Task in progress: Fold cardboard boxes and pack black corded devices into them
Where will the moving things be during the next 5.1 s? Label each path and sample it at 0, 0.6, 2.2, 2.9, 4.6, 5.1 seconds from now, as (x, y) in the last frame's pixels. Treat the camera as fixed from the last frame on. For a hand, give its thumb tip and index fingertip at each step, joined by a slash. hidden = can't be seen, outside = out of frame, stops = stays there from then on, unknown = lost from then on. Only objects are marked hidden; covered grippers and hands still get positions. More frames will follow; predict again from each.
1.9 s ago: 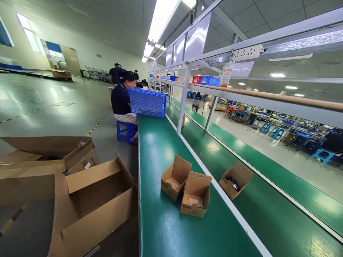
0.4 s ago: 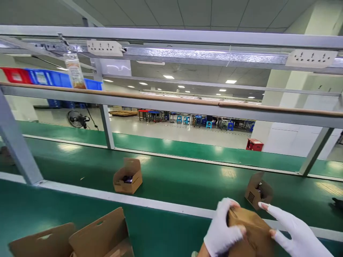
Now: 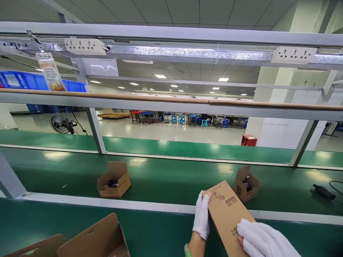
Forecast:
brown cardboard box: (229, 218) (245, 239) (218, 233) stops
black corded device: (324, 191) (324, 191) (272, 184) (298, 230) (284, 236) (238, 207)
left hand: (210, 191)/(210, 196) (239, 222)/(240, 226) (274, 226)/(271, 228) (283, 231)/(284, 236) outside/(276, 232) (255, 218)/(224, 191)

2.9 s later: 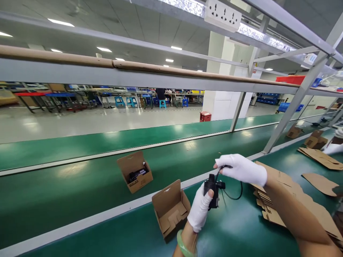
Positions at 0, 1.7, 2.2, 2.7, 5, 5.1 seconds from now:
black corded device: (213, 191) (177, 216) (131, 207) (143, 219) hidden hidden
brown cardboard box: (284, 184) (284, 184) (284, 184) (284, 184) (227, 199) (227, 199)
left hand: (212, 188)/(215, 189) (214, 222)/(207, 191) (183, 194)/(160, 176) (206, 222)/(207, 200) (222, 200)/(202, 176) unknown
right hand: (221, 170)/(215, 170) (206, 175)/(206, 179) (184, 186)/(181, 181) (176, 227)/(174, 214) (236, 165)/(226, 166) (242, 166)/(232, 160)

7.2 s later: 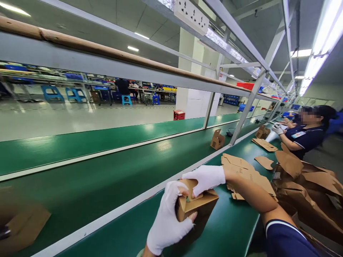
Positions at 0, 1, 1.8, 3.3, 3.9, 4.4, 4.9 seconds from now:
brown cardboard box: (194, 207) (165, 185) (169, 200) (160, 203) (152, 209) (149, 205) (149, 205)
black corded device: (229, 133) (229, 133) (229, 133) (229, 133) (229, 133) (198, 144) (188, 148)
right hand: (191, 197)/(182, 183) (181, 182)/(180, 182) (176, 177)/(169, 175) (173, 188)/(171, 186) (182, 179)/(179, 178) (198, 149)/(201, 146) (191, 153)/(192, 151)

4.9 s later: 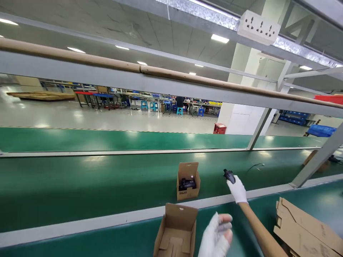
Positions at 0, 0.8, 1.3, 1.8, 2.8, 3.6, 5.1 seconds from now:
brown cardboard box: (177, 232) (177, 232) (177, 232) (177, 232) (177, 232) (188, 231) (152, 190)
black corded device: (229, 176) outside (193, 250) outside outside (181, 248) (150, 194)
brown cardboard box: (311, 232) (311, 232) (311, 232) (311, 232) (311, 232) (311, 232) (225, 243)
right hand: (230, 181)/(232, 179) outside outside outside outside/(190, 249) (185, 241)/(183, 234) (232, 197)/(223, 189)

